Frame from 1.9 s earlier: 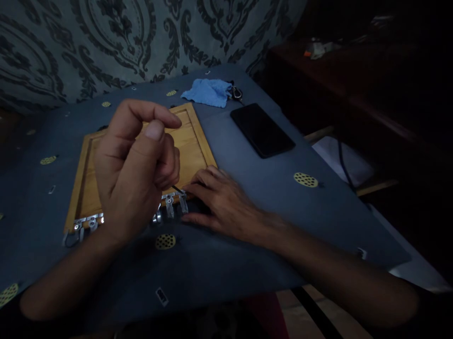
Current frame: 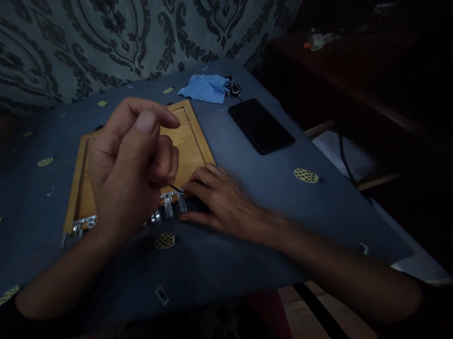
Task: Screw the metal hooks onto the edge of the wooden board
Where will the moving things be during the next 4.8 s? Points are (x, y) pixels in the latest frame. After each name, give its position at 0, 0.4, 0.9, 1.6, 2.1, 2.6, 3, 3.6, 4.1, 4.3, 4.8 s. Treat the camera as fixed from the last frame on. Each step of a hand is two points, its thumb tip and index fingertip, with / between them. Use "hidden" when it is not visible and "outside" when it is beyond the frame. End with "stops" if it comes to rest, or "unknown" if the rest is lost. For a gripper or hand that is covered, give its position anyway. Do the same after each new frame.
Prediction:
left hand: (158, 107)/(177, 129) (183, 94)/(192, 133) (173, 77)/(185, 124) (144, 93)/(170, 130) (170, 123)/(184, 139) (189, 131)/(199, 136) (186, 131)/(200, 144) (181, 134)/(193, 137) (196, 143)/(208, 162) (174, 138)/(188, 145) (171, 99)/(181, 126)

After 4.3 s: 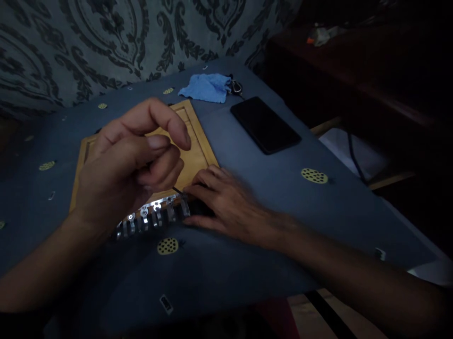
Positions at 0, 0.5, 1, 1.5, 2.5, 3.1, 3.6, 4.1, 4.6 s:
left hand: (176, 140)/(191, 148) (171, 98)/(183, 127) (166, 114)/(178, 130) (171, 123)/(197, 137) (177, 105)/(221, 132) (165, 108)/(205, 126) (131, 88)/(185, 115) (134, 96)/(170, 130) (148, 108)/(180, 136)

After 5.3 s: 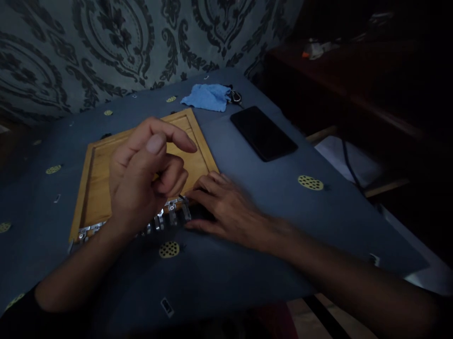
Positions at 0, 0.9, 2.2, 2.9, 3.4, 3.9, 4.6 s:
left hand: (175, 125)/(198, 150) (146, 138)/(174, 158) (165, 131)/(189, 149) unknown
right hand: (183, 226)/(186, 202) (183, 227)/(184, 200) (183, 226)/(184, 203) (184, 223)/(172, 196) outside unknown

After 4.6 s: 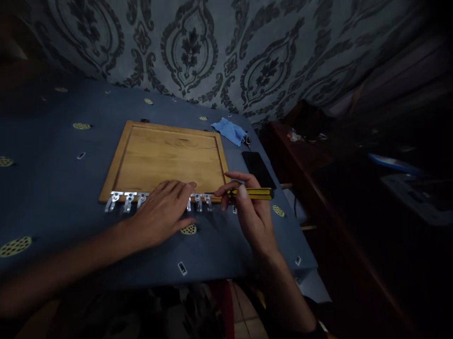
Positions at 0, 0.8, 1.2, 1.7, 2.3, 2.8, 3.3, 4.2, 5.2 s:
yellow and black screwdriver: (246, 193) (237, 180) (241, 183) (234, 187) (224, 185) (230, 179) (229, 176) (222, 169) (220, 171)
left hand: (193, 215)/(197, 189) (191, 206)/(189, 193) (193, 236)/(201, 233) (197, 212)/(196, 198) (227, 187)/(230, 170) (241, 179)/(241, 180) (238, 179)/(243, 172) (232, 169)/(231, 165) (232, 172)/(229, 167)
right hand: (234, 185)/(225, 177) (227, 179)/(222, 180) (227, 180)/(225, 184) (218, 185)/(217, 188) (207, 182)/(210, 191) (196, 206)/(202, 194) (192, 218)/(194, 193) (191, 218)/(196, 200) (192, 218)/(194, 196)

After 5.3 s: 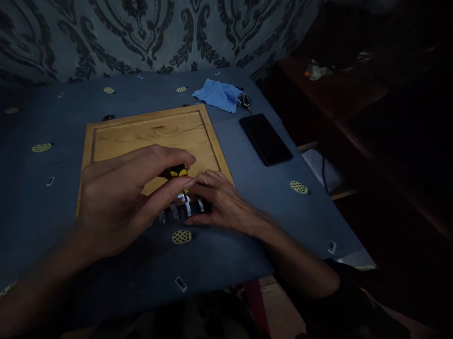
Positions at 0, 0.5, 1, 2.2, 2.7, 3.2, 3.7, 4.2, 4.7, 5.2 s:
yellow and black screwdriver: (179, 175) (155, 171) (105, 180) (57, 196) (71, 197) (74, 197) (80, 200) (89, 199) (85, 197) (82, 197)
left hand: (195, 176)/(196, 164) (165, 163)/(172, 151) (110, 173)/(118, 164) (55, 187)/(76, 175) (70, 192)/(90, 179) (74, 194)/(89, 183) (84, 200)/(104, 192) (93, 202)/(106, 189) (99, 198)/(94, 184) (99, 197)/(90, 189)
right hand: (183, 225)/(183, 197) (183, 225)/(184, 197) (186, 225)/(180, 194) (163, 237)/(150, 221) (134, 256)/(130, 238) (133, 255)/(128, 240) (135, 239)/(127, 187) (137, 229)/(125, 194) stops

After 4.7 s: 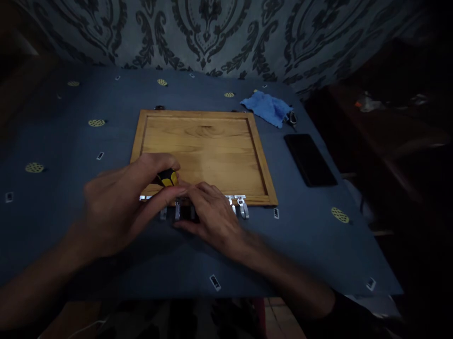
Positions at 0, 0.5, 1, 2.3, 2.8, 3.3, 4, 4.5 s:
left hand: (185, 183)/(176, 169) (183, 183)/(174, 173) (171, 186)/(180, 173) (175, 184)/(171, 172) (179, 183)/(180, 164) (171, 184)/(189, 160) (168, 185)/(183, 160) (173, 190)/(179, 171)
right hand: (175, 220)/(172, 183) (174, 221)/(172, 181) (176, 220)/(173, 178) (175, 220)/(172, 178) (175, 222)/(173, 178) (174, 222)/(173, 179) (207, 190)/(199, 166) (203, 193)/(193, 171)

